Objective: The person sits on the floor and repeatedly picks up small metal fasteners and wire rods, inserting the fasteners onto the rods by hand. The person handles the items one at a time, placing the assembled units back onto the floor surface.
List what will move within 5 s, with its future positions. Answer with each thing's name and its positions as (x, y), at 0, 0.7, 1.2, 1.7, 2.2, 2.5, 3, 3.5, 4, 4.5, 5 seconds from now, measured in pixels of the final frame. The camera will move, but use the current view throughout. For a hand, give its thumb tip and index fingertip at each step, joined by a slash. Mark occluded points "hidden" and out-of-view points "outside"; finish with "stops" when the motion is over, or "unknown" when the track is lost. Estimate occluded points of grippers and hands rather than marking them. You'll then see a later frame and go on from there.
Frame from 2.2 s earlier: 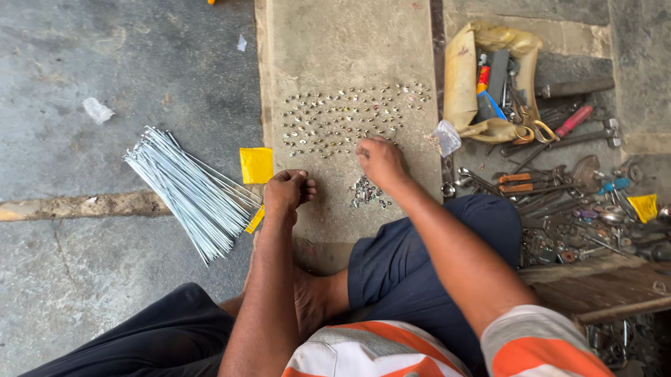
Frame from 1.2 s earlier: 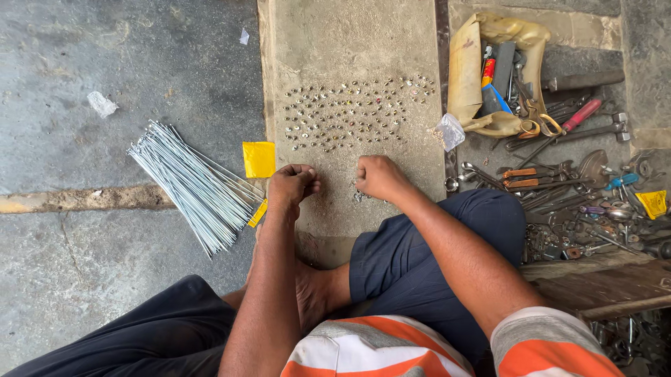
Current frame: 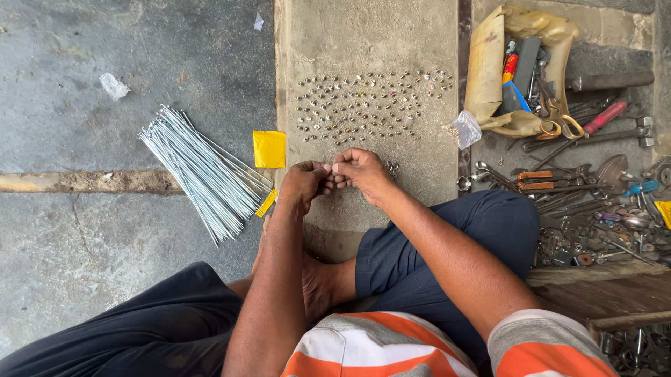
left hand: (327, 166)/(329, 172) (304, 164)/(307, 158) (301, 153)/(303, 155) (314, 166)/(315, 164) (320, 162)/(323, 167) (307, 165)/(315, 164) (308, 151)/(305, 157) (322, 157)/(321, 158) (332, 164)/(332, 165) (333, 170)/(333, 165) (315, 168)/(322, 161)
right hand: (335, 167)/(334, 165) (333, 150)/(337, 148) (330, 168)/(327, 162) (334, 166)/(333, 160) (326, 167)/(327, 164) (330, 160)/(331, 155) (333, 147)/(333, 135) (376, 159)/(375, 155) (369, 160)/(370, 156) (340, 169)/(338, 165) (364, 154)/(363, 152)

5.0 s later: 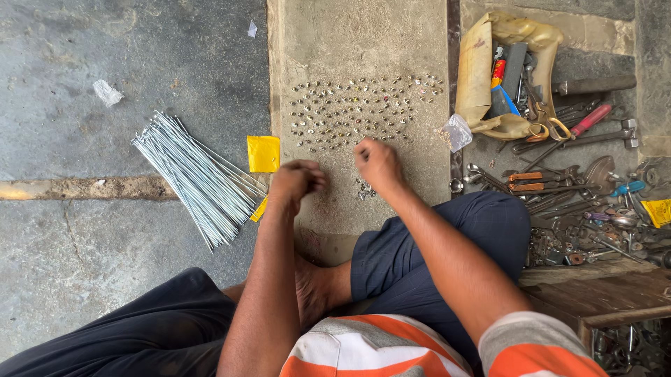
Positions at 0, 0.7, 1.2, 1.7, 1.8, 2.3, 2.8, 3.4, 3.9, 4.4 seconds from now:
left hand: (308, 173)/(315, 166) (226, 174)/(229, 164) (224, 172)/(231, 167) (300, 163)/(307, 155) (313, 167)/(319, 160) (332, 170)/(341, 168) (342, 177)/(340, 180) (344, 178)/(347, 178) (352, 178)/(352, 171) (336, 169)/(349, 167)
right hand: (357, 158)/(356, 156) (257, 155)/(261, 155) (254, 155)/(256, 153) (367, 153)/(362, 143) (393, 160)/(388, 151) (391, 164)/(392, 159) (387, 168)/(383, 164) (375, 172)/(375, 170) (358, 175)/(356, 172) (365, 174)/(363, 170)

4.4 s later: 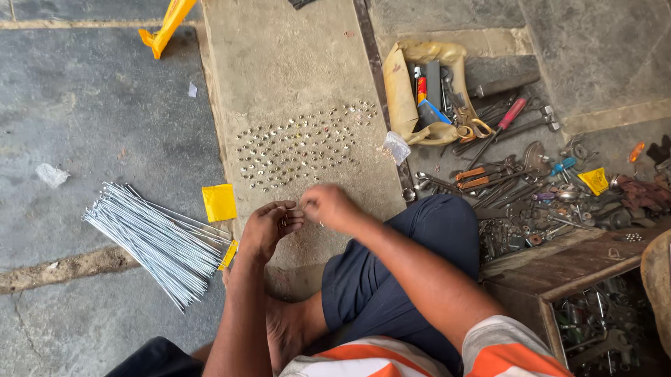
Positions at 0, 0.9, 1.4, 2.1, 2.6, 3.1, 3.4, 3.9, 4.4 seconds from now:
left hand: (281, 210)/(293, 205) (274, 211)/(274, 207) (286, 209)/(286, 217) (286, 207)/(287, 213) (283, 214)/(292, 210) (280, 207)/(277, 210) (280, 209)/(283, 206) (285, 206)/(290, 211) (284, 208)/(290, 213)
right hand: (310, 209)/(308, 206) (353, 157)/(353, 149) (317, 195)/(318, 193) (291, 207)/(289, 204) (305, 205)/(306, 199) (323, 177)/(323, 166) (315, 199)/(312, 195) (297, 207)/(298, 204) (293, 211)/(295, 207)

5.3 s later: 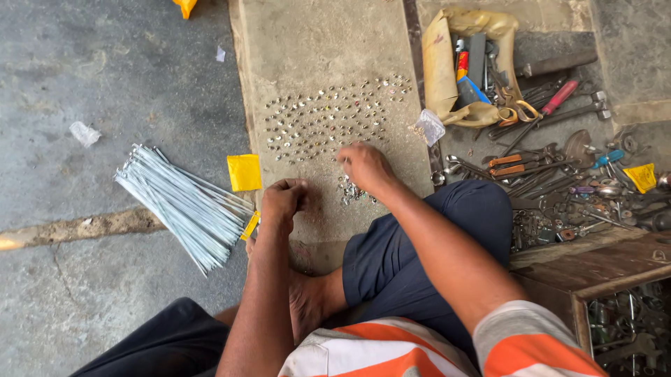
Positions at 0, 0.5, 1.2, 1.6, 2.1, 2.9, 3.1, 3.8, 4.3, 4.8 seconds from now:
left hand: (304, 183)/(304, 186) (312, 189)/(311, 185) (306, 191)/(311, 187) (289, 181)/(290, 182) (297, 187)/(296, 183) (305, 188)/(311, 194) (296, 193)/(306, 188) (295, 186)/(298, 188) (310, 191)/(310, 191) (310, 196)/(308, 192)
right hand: (341, 167)/(341, 162) (329, 183)/(330, 182) (319, 191)/(319, 188) (326, 164)/(324, 155) (334, 190)/(336, 185) (311, 193)/(315, 190) (318, 175)/(318, 174) (337, 185)/(334, 178) (319, 192)/(320, 188) (315, 195)/(313, 192)

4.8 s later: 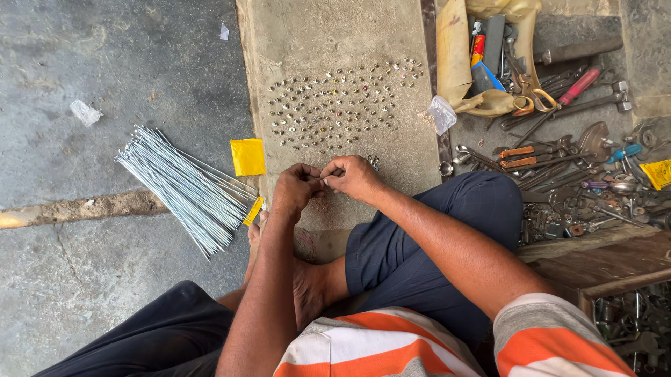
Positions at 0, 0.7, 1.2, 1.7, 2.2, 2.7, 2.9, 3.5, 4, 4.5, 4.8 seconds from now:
left hand: (320, 182)/(319, 177) (307, 174)/(315, 168) (313, 175)/(316, 177) (321, 176)/(319, 178) (325, 174)/(327, 180) (323, 171)/(329, 178) (322, 172)/(328, 178) (314, 172)/(323, 169) (309, 166)/(315, 166) (319, 163)/(321, 171) (317, 168)/(320, 168)
right hand: (325, 181)/(324, 178) (366, 139)/(368, 133) (353, 172)/(355, 166) (352, 178)/(352, 176) (334, 176)/(334, 173) (332, 176)/(335, 173) (330, 177)/(331, 174) (383, 136)/(381, 137) (367, 155)/(367, 149) (346, 164)/(346, 157) (333, 168)/(333, 164)

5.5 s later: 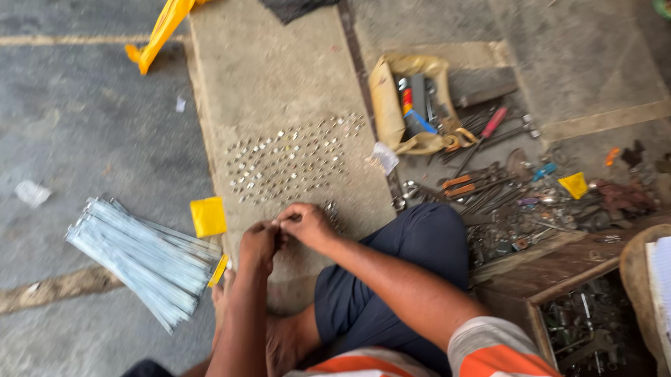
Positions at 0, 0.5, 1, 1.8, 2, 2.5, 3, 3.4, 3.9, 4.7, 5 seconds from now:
small clear plastic bag of washers: (385, 158) (385, 158) (385, 158) (385, 158) (385, 158) (385, 158) (385, 158) (385, 158) (386, 167) (307, 212) (312, 213)
left hand: (276, 222)/(282, 225) (265, 227)/(268, 220) (272, 222)/(271, 217) (277, 216)/(280, 218) (274, 215)/(278, 220) (294, 217)/(302, 215) outside outside outside/(575, 324) (289, 239)/(273, 224) (298, 238)/(287, 221)
right hand: (283, 224)/(281, 220) (338, 180)/(337, 180) (330, 183)/(330, 174) (288, 214)/(287, 213) (281, 217)/(279, 216) (325, 190)/(323, 190) (338, 175)/(339, 167) (378, 155)/(377, 146) (376, 164)/(375, 158) (300, 197)/(288, 203) (297, 197)/(285, 212)

